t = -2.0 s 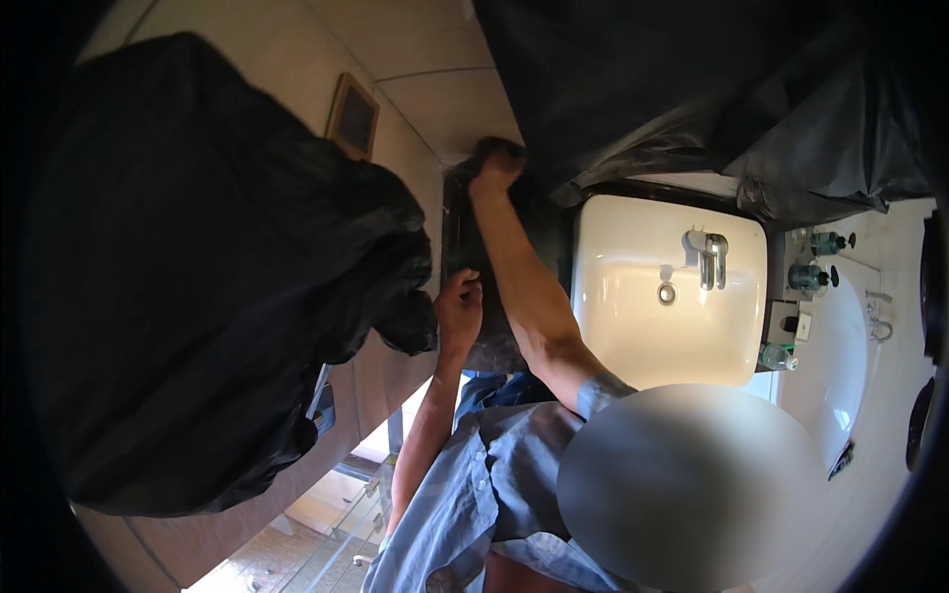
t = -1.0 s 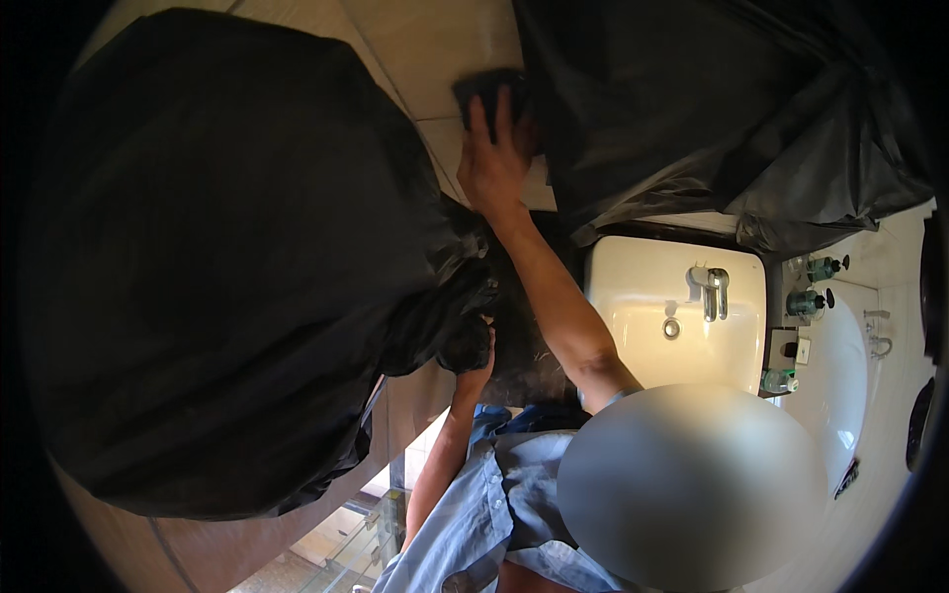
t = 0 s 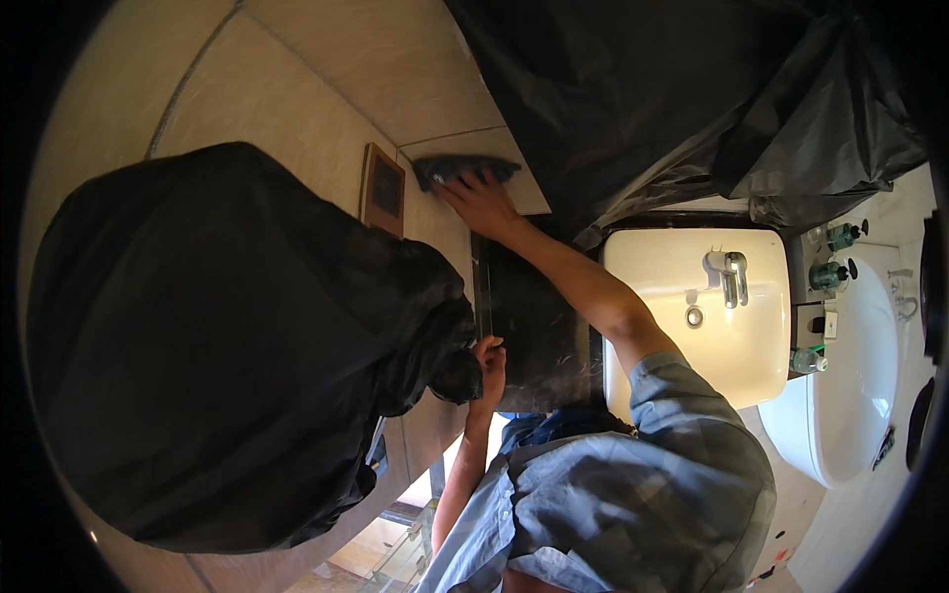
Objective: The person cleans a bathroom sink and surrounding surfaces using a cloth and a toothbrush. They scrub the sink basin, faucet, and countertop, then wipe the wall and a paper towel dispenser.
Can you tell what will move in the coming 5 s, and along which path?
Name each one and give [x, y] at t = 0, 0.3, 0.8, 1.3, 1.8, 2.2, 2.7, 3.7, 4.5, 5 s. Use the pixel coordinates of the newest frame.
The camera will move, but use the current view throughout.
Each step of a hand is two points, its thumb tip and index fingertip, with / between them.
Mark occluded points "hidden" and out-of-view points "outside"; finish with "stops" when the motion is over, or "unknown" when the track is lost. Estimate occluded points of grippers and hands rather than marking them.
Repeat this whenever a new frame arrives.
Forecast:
dark gray cleaning cloth: [464, 172] [514, 203] [518, 167] [462, 21] [431, 8] outside [487, 137] hidden [479, 333] [389, 321]
swing-arm mirror covered in a black bag: [230, 348] [230, 348] [230, 348] [230, 348] [230, 348] [230, 348] [230, 348] [432, 328] [259, 554] [279, 564]
left hand: [508, 343]/[501, 329] [508, 347]/[500, 333] [518, 325]/[512, 311] [513, 317]/[503, 300] [511, 317]/[505, 301] [517, 317]/[510, 299] [505, 332]/[491, 308] [439, 409]/[471, 358] [360, 527]/[366, 516] [425, 479]/[449, 468]
right hand: [484, 191]/[463, 169] [519, 228]/[503, 211] [529, 199]/[507, 175] [461, 77]/[434, 25] [413, 61]/[379, 20] [413, 20]/outside [486, 173]/[461, 153] [533, 315]/[521, 302] [498, 328]/[482, 299] [393, 370]/[370, 342]

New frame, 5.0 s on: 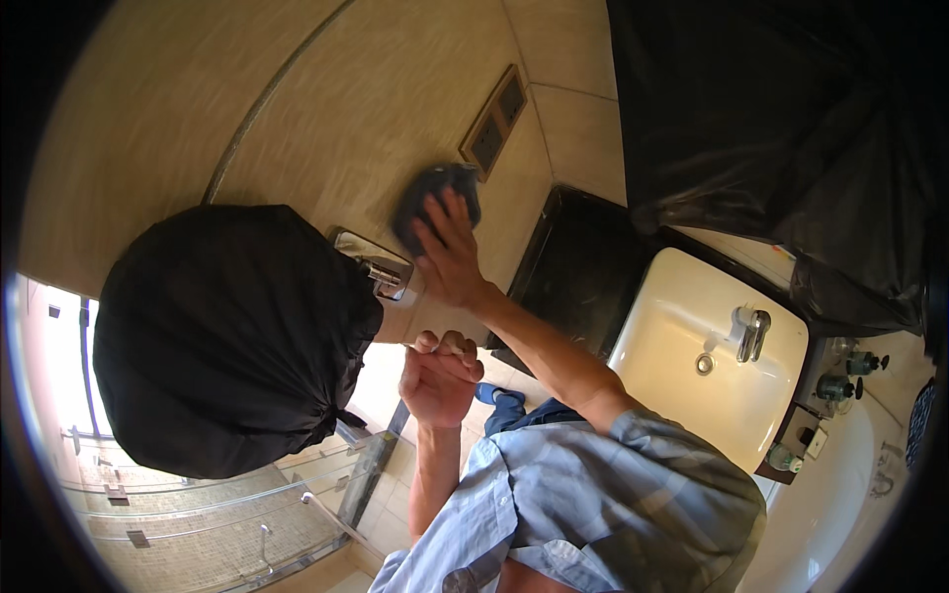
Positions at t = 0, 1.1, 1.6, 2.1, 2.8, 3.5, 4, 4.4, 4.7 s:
dark gray cleaning cloth: [437, 205] [449, 326] [482, 329] [478, 337] [498, 296] [489, 265] [493, 231] [527, 140] [521, 144]
left hand: [406, 352]/[433, 344] [410, 385]/[418, 380] [425, 370]/[434, 370] [425, 365]/[433, 365] [457, 355]/[471, 361] [465, 327]/[474, 330] [469, 321]/[473, 320] [479, 301]/[480, 299] [485, 294]/[485, 292]
right hand: [423, 249]/[415, 214] [447, 360]/[427, 354] [473, 358]/[468, 342] [470, 350]/[490, 319] [483, 306]/[501, 280] [476, 279]/[484, 252] [479, 248]/[491, 221] [511, 152]/[524, 132] [503, 161]/[515, 138]

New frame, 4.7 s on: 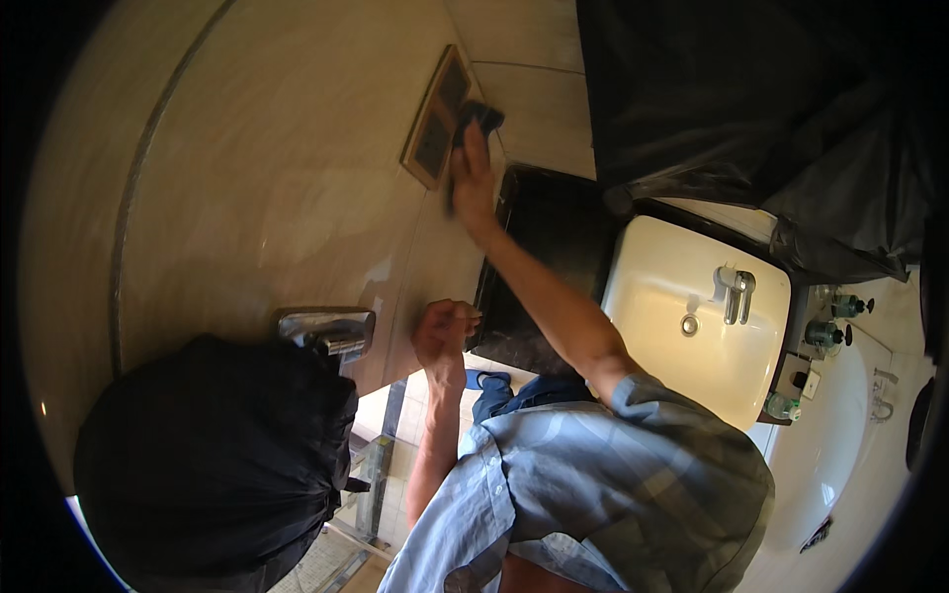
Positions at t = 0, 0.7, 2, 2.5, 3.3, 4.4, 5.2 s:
dark gray cleaning cloth: [473, 130] [495, 133] [485, 177] [483, 150] [333, 201] [366, 281] [382, 268]
left hand: [460, 309]/[460, 305] [453, 313]/[455, 309] [459, 307]/[440, 290] [453, 319]/[442, 305] [445, 362]/[430, 346] [428, 378]/[420, 369] [435, 374]/[428, 364]
right hand: [455, 153]/[465, 125] [481, 146]/[493, 127] [466, 194]/[476, 172] [464, 170]/[477, 145] [344, 276]/[308, 252] [379, 332]/[352, 320] [390, 316]/[366, 315]

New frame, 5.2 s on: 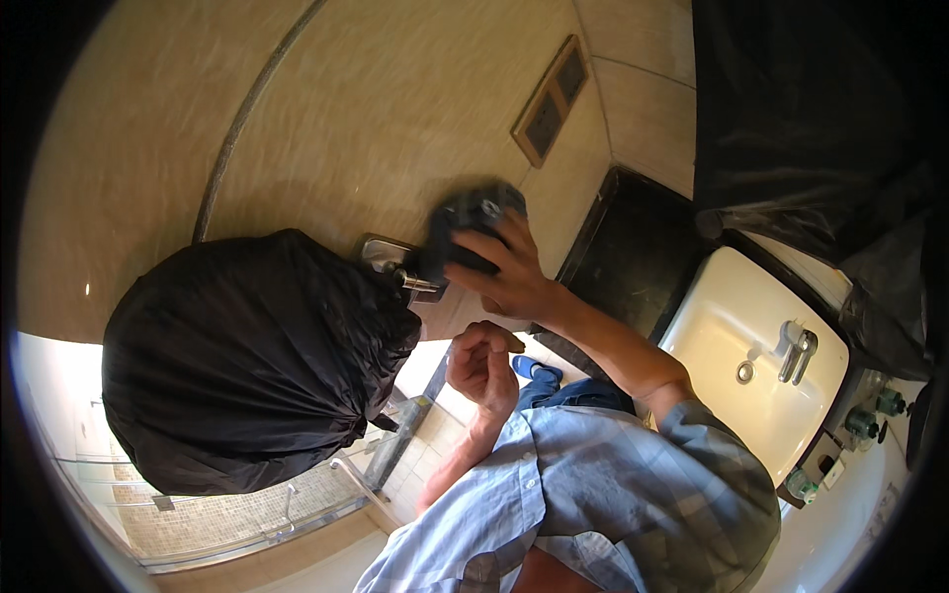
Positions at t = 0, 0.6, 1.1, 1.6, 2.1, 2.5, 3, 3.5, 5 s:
dark gray cleaning cloth: [472, 228] [546, 98] [578, 36] [555, 86] [551, 138] [583, 33] [578, 125] [534, 202] outside
left hand: [495, 340]/[490, 329] [505, 331]/[501, 323] [515, 322]/[509, 310] [518, 313]/[512, 300] [524, 309]/[518, 298] unknown
right hand: [467, 276]/[445, 267] [517, 139]/[518, 105] [573, 56]/[573, 42] [527, 118]/[542, 78] [516, 170]/[541, 126] [578, 52]/[581, 30] [563, 140]/[576, 122] [511, 240]/[519, 206] outside

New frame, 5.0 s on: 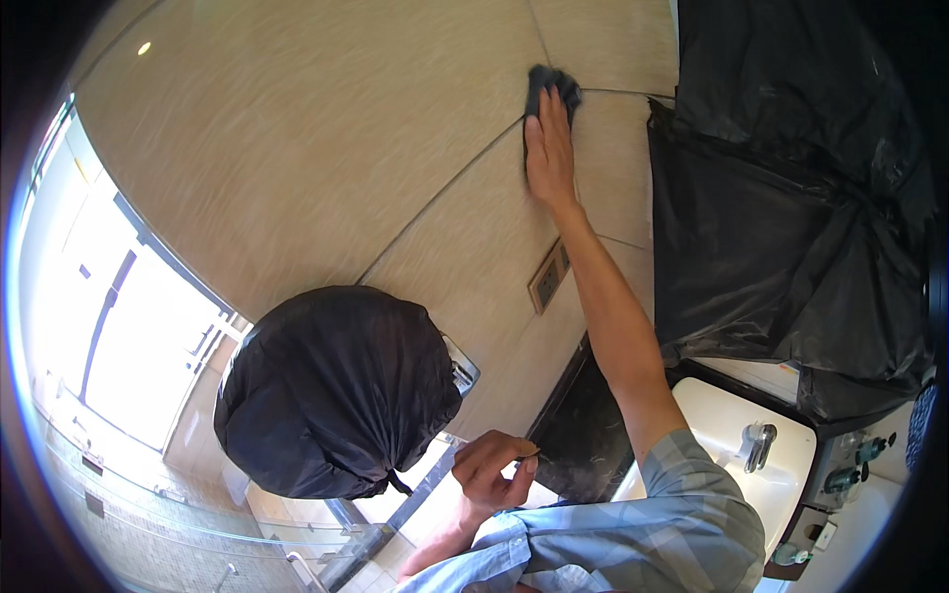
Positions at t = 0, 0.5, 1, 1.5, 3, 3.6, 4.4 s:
dark gray cleaning cloth: [552, 98] [518, 78] [527, 53] [273, 203] [509, 367] [501, 372] hidden
swing-arm mirror covered in a black bag: [335, 391] [335, 391] [335, 391] [335, 391] [341, 409] [407, 437] [494, 319]
left hand: [533, 452]/[524, 447] [530, 425]/[512, 411] [555, 406]/[534, 389] [549, 434]/[527, 428] [324, 550]/[287, 525] [408, 573]/[372, 535] [530, 444]/[523, 446]
right hand: [532, 121]/[542, 94] [494, 112]/[501, 76] [498, 75]/[506, 45] [321, 267]/[263, 276] [502, 399]/[493, 384] [504, 400]/[496, 384] [508, 413]/[503, 395]

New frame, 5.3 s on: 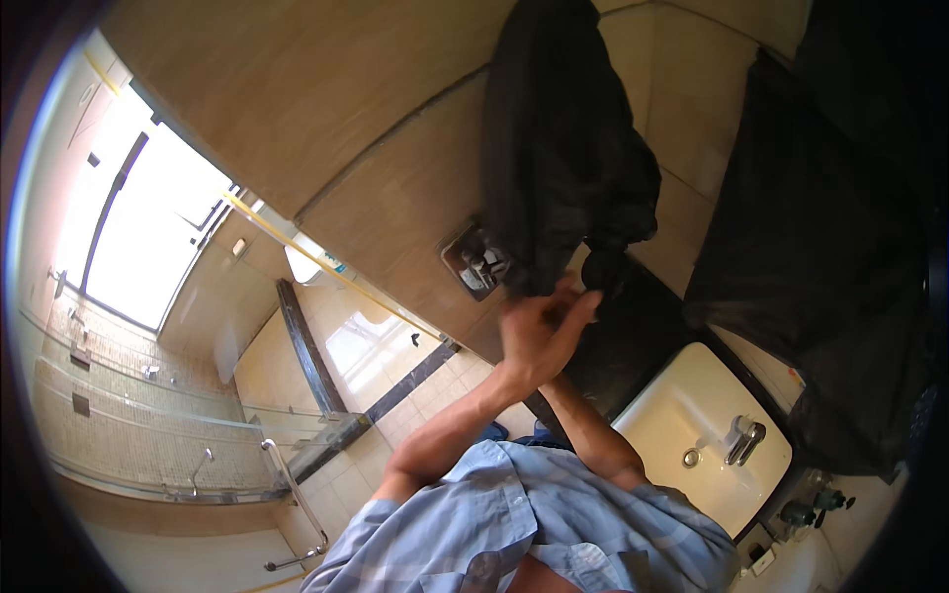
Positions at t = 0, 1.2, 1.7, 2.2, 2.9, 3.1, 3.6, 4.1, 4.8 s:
dark gray cleaning cloth: hidden [555, 309] [545, 309] [551, 272] [564, 276] [623, 266] [406, 229] [401, 169] [495, 324]
swing-arm mirror covered in a black bag: [564, 133] [614, 130] [737, 168] [679, 85] [648, 84] stops
left hand: [590, 296]/[577, 291] [545, 178]/[520, 136] [668, 135]/[665, 117] [663, 86]/[663, 89] [498, 309]/[492, 275] [426, 351]/[409, 324] [377, 372]/[359, 360] [359, 368]/[347, 358] [403, 340]/[392, 327]
right hand: [524, 322]/[521, 300] [575, 298]/[574, 257] [567, 290]/[570, 270] [566, 212]/[556, 194] [584, 236]/[565, 237] [660, 252]/[651, 234] [361, 310]/[382, 229] [318, 271]/[384, 149] [465, 352]/[472, 328]

